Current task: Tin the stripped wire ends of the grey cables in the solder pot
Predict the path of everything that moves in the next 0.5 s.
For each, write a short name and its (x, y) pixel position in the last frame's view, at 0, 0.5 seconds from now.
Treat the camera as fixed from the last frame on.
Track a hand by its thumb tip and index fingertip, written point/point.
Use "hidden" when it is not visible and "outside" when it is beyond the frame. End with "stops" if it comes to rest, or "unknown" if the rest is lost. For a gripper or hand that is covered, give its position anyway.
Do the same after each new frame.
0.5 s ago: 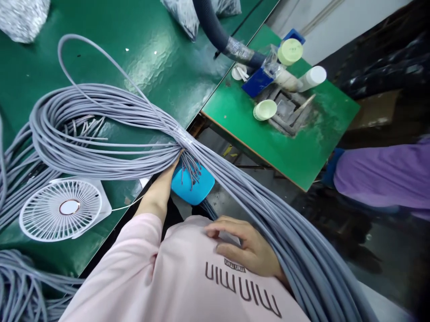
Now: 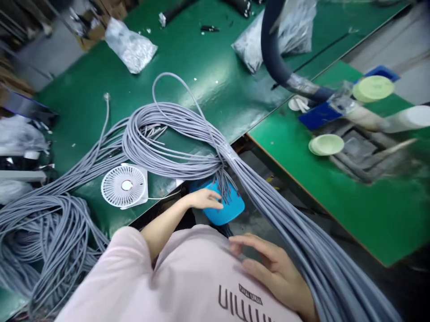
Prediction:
bundle of grey cables: (218, 150) (208, 136)
right hand: (241, 257)/(229, 241) (221, 237)/(211, 223)

